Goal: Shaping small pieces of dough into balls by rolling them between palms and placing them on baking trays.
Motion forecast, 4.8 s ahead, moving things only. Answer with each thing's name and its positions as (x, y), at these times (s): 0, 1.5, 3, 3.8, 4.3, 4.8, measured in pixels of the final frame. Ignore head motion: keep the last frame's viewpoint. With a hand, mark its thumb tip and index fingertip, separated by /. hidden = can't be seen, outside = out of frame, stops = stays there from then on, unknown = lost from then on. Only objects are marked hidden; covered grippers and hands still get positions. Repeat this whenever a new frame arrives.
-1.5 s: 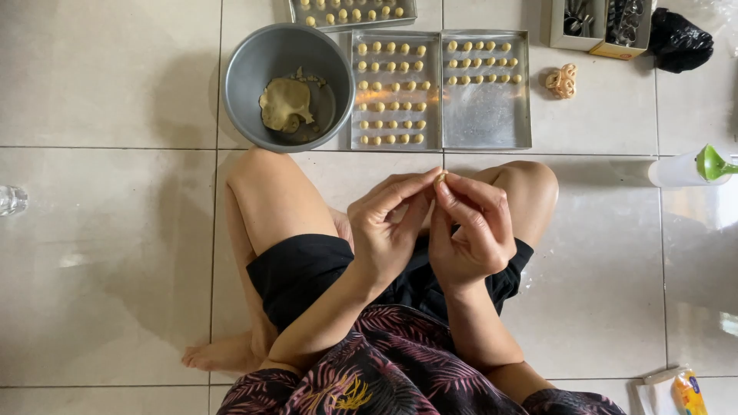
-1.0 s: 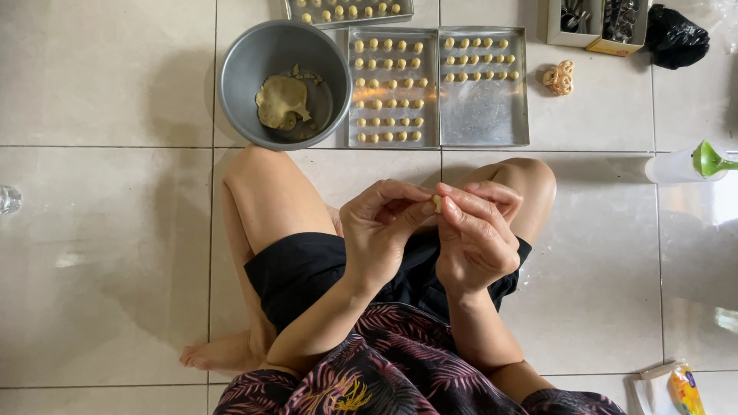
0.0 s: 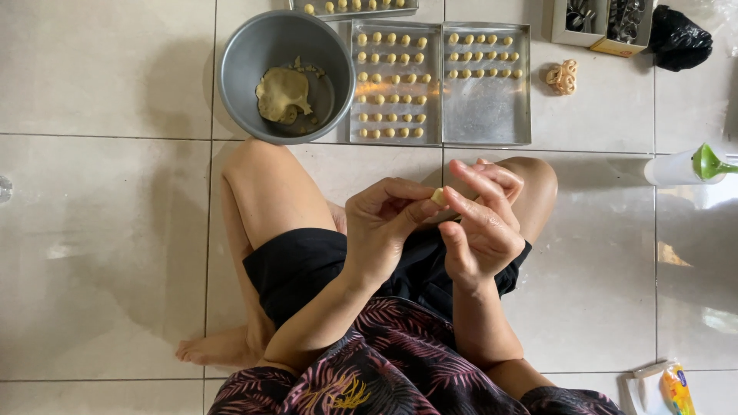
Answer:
small dough ball: (439, 197) (438, 202) (437, 193) (388, 172) (374, 181) (380, 191)
left hand: (438, 205)/(431, 197) (431, 194)/(434, 195) (435, 196)/(439, 191) (314, 132)/(392, 77) (309, 119)/(391, 77) (314, 123)/(399, 75)
right hand: (436, 223)/(440, 187) (436, 210)/(435, 188) (446, 208)/(462, 181) (393, 225)/(386, 170) (434, 228)/(406, 165) (395, 224)/(379, 191)

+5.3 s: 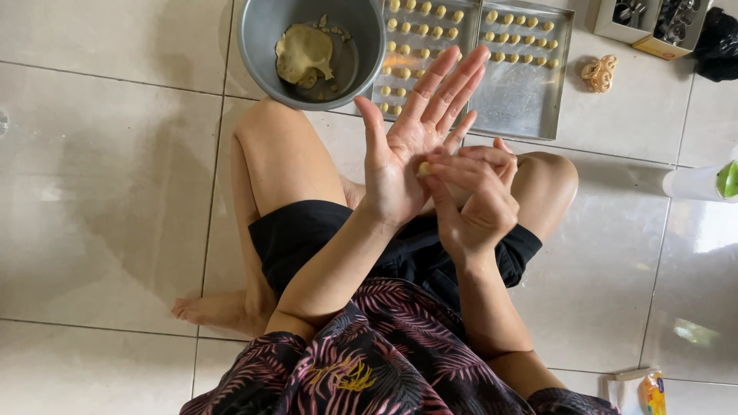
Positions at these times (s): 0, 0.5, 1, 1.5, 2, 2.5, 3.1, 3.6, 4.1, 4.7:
small dough ball: (424, 169) (411, 173) (423, 164) (425, 167) (544, 80) hidden hidden (487, 61) stops
left hand: (351, 110)/(456, 55) (358, 105)/(457, 61) (369, 100)/(468, 68) (374, 107)/(479, 77) (274, 110)/(331, 71) (260, 117)/(304, 82) (304, 82)/(300, 50) (326, 91)/(328, 62) (312, 96)/(335, 68) (310, 95)/(332, 72)
right hand: (420, 176)/(428, 174) (406, 194)/(404, 178) (459, 190)/(443, 149) (415, 180)/(424, 163) (531, 92)/(543, 76) (482, 84)/(481, 76) (472, 84)/(476, 62) (334, 95)/(332, 83) (335, 85)/(339, 84) (329, 93)/(336, 93)

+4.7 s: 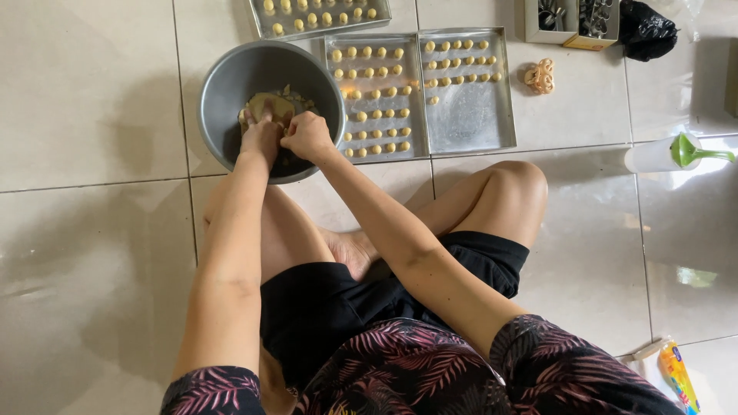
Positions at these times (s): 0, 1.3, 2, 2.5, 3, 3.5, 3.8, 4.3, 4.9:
small dough ball: hidden (387, 237) (421, 237) (403, 228) (413, 223) (421, 226) (419, 224) (419, 215) (425, 197)
left hand: (267, 144)/(283, 118) (382, 238)/(380, 233) (424, 245)/(424, 242) (406, 231)/(401, 220) (419, 230)/(412, 214) (421, 234)/(412, 217) (418, 227)/(411, 215) (416, 225)/(412, 220) (430, 212)/(416, 174)
right hand: (284, 143)/(291, 142) (385, 250)/(389, 234) (417, 243)/(422, 236) (410, 228)/(403, 230) (416, 221)/(422, 219) (428, 221)/(429, 214) (419, 228)/(425, 215) (416, 223)/(420, 219) (423, 203)/(430, 195)

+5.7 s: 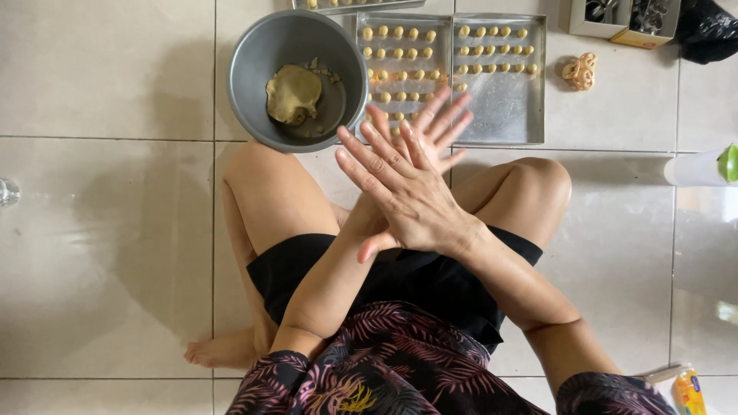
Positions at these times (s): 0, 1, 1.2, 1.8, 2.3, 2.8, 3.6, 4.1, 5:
small dough ball: hidden (417, 169) (415, 161) (417, 170) (509, 82) (494, 84) (468, 88) stops
small dough ball: hidden hidden hidden hidden hidden hidden hidden (305, 105) (401, 153)
left hand: (361, 114)/(445, 87) (377, 93)/(470, 66) (369, 99)/(457, 69) (362, 98)/(453, 62) (281, 104)/(339, 63) (238, 114)/(283, 71) (291, 110)/(299, 104) (301, 97)/(296, 95) (398, 157)/(392, 143)
right hand: (360, 273)/(339, 153) (417, 175)/(417, 165) (413, 178)/(416, 163) (412, 183)/(421, 174) (506, 84)/(513, 72) (472, 105)/(465, 95) (313, 109)/(311, 107) (314, 112)/(315, 110) (400, 161)/(409, 147)

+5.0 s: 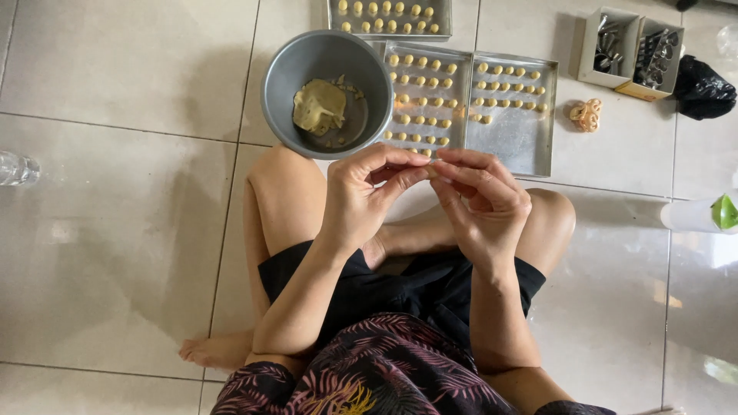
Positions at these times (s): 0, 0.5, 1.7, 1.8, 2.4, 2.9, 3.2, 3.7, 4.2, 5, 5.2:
small dough ball: (431, 169) (451, 174) (457, 192) (454, 187) (455, 185) (454, 191) (446, 187) (444, 184) (444, 181) (449, 177) (442, 170)
left hand: (430, 173)/(425, 159) (445, 182)/(449, 180) (460, 193)/(458, 171) (458, 190)/(459, 171) (457, 190)/(458, 176) (449, 199)/(450, 187) (449, 193)/(443, 185) (447, 193)/(444, 179) (447, 189)/(444, 175) (446, 181)/(444, 172) (440, 175)/(436, 168)
right hand: (428, 177)/(438, 165) (447, 194)/(452, 184) (461, 193)/(472, 190) (456, 194)/(465, 188) (450, 194)/(459, 192) (458, 188)/(462, 188) (445, 197)/(454, 191) (452, 180)/(460, 182) (451, 182)/(457, 180) (453, 182)/(462, 178) (438, 184)/(450, 170)

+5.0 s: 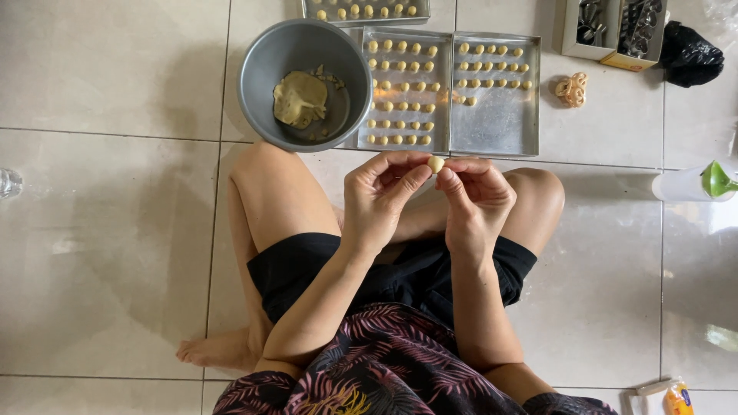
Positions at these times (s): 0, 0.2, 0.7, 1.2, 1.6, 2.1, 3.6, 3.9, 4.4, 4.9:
small dough ball: (435, 164) (427, 158) (439, 171) (439, 172) (441, 189) (388, 170) (405, 179) (403, 184) (399, 166) (402, 168)
left hand: (431, 168)/(429, 159) (425, 163)/(421, 155) (436, 171)/(436, 163) (435, 173)/(436, 170) (434, 178)/(441, 185) (370, 120)/(416, 84) (372, 120)/(451, 92) (350, 113)/(439, 79) (354, 108)/(420, 77) (320, 105)/(404, 58)
right hand: (440, 169)/(449, 165) (424, 172)/(436, 157) (446, 169)/(451, 165) (432, 179)/(446, 151) (418, 201)/(435, 174) (390, 197)/(389, 164) (402, 192)/(403, 183) (403, 202)/(410, 173) (391, 202)/(400, 171) (404, 187)/(407, 171)

